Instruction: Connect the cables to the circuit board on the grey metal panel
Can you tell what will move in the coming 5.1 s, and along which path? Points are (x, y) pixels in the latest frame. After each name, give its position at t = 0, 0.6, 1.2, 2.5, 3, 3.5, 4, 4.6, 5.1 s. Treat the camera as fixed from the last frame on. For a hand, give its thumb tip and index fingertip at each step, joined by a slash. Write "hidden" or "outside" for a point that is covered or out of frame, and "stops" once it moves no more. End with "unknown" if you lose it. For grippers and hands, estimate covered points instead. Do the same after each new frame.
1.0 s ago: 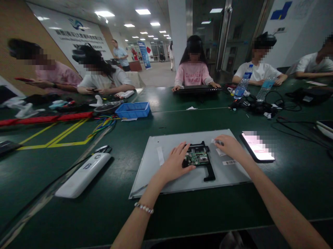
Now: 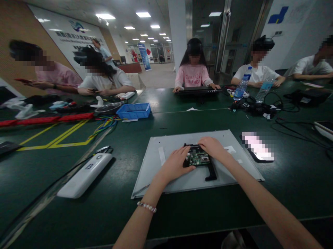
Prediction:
long white tape strip: (162, 156) (162, 156) (162, 156) (162, 156) (162, 156) (162, 156) (162, 156) (162, 156) (168, 153)
small white tape piece: (227, 149) (227, 149) (227, 149) (222, 150) (212, 156) stops
left hand: (194, 168)/(192, 148) (194, 168)/(192, 147) (194, 168)/(192, 147) (194, 167)/(193, 147) (200, 164)/(202, 150) (209, 166)/(213, 157) (209, 165)/(213, 159) (165, 148)/(164, 142) (158, 146)/(159, 145)
right hand: (201, 145)/(199, 146) (201, 145)/(198, 146) (200, 145)/(198, 146) (225, 151)/(223, 151) (214, 155)/(211, 156) (212, 156)/(208, 153) (214, 157)/(211, 157) (216, 151)/(212, 152) (215, 152)/(211, 153)

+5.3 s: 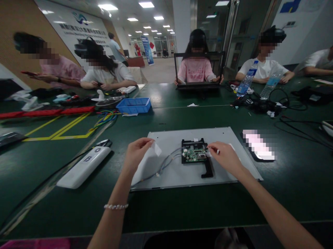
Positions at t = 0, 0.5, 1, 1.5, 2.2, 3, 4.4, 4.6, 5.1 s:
long white tape strip: (157, 149) (169, 161) (170, 163) (170, 161) (168, 161) (170, 164) (167, 161) stops
left hand: (153, 143)/(155, 141) (163, 152)/(165, 153) (169, 162)/(168, 160) (168, 162)/(168, 160) (167, 163)/(167, 158) (165, 157)/(166, 158) (161, 150)/(164, 146) stops
right hand: (212, 149)/(207, 149) (181, 184)/(174, 164) (175, 195)/(171, 172) (168, 190)/(169, 172) (168, 190)/(170, 174) (170, 195)/(173, 180) (215, 148)/(209, 145) (213, 152)/(209, 149) (211, 154)/(209, 153)

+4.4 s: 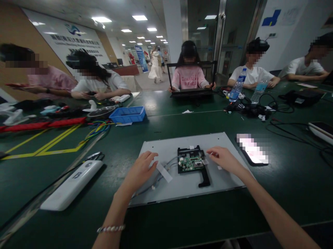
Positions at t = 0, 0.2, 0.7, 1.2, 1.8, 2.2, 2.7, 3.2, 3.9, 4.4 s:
long white tape strip: (164, 172) (164, 172) (164, 172) (164, 172) (163, 172) (165, 174) (160, 169) (157, 167) (157, 170) hidden
small white tape piece: (191, 147) (191, 147) (191, 147) (191, 147) (191, 147) (192, 148) (204, 139) (212, 146) stops
small white tape piece: (206, 162) (205, 161) (206, 161) (218, 152) (220, 152) (221, 152) hidden hidden hidden hidden
left hand: (157, 162)/(160, 157) (158, 162)/(161, 159) (158, 162)/(161, 159) (159, 162)/(161, 156) (155, 160)/(157, 162) (161, 165)/(162, 168) (155, 163)/(158, 163) (153, 162)/(161, 155) (160, 163)/(165, 157) (163, 166)/(165, 165)
right hand: (211, 155)/(206, 153) (210, 160)/(206, 157) (208, 162)/(206, 161) (220, 152)/(218, 150) (209, 151)/(205, 148) (193, 151)/(191, 149) (206, 141)/(203, 141) (215, 152)/(211, 148) (220, 152)/(217, 149) (216, 150)/(215, 144)

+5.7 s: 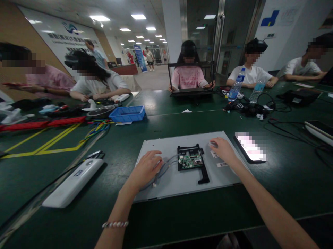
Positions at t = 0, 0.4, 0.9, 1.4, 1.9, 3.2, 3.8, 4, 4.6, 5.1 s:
small white tape piece: (211, 144) (211, 144) (214, 141) (211, 144) (208, 142) hidden hidden (181, 146) stops
left hand: (163, 162)/(164, 162) (163, 162)/(164, 162) (166, 161)/(167, 161) (182, 149)/(184, 140) (180, 155)/(182, 145) (181, 154)/(181, 147) (180, 154)/(180, 146) (180, 154)/(180, 146) stops
right hand: (212, 146)/(210, 142) (214, 146)/(209, 143) (218, 143)/(214, 142) (215, 146)/(212, 145) (209, 143)/(205, 143) (185, 147)/(182, 147) (185, 148)/(183, 149) (184, 147)/(183, 149) (221, 152)/(216, 146) (221, 149)/(219, 150)

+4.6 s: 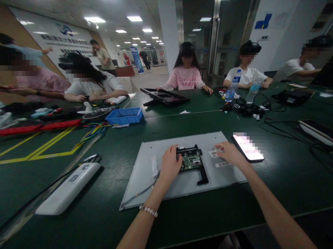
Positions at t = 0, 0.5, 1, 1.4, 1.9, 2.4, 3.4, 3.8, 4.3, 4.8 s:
right hand: (219, 153)/(215, 147) (219, 150)/(217, 150) (220, 151)/(217, 147) (219, 150)/(217, 148) (219, 150)/(216, 147) (220, 149)/(217, 146) (185, 147)/(183, 149) (185, 149)/(182, 146) (187, 144)/(184, 145) (185, 151)/(180, 148)

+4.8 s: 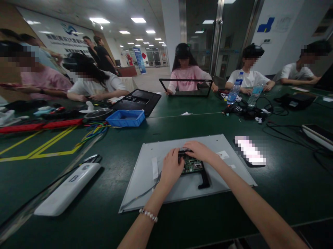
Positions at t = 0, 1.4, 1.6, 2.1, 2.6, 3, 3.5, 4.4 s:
small white tape piece: hidden (209, 147) (209, 147) (209, 147) (209, 147) (194, 148) hidden hidden
left hand: (181, 158)/(181, 149) (182, 158)/(181, 150) (182, 157)/(181, 149) (182, 157)/(182, 149) (194, 165)/(194, 156) stops
right hand: (187, 154)/(182, 150) (218, 150)/(213, 146) (218, 156)/(215, 151) (219, 150)/(217, 147) (211, 147)/(209, 147) (196, 149)/(194, 150) stops

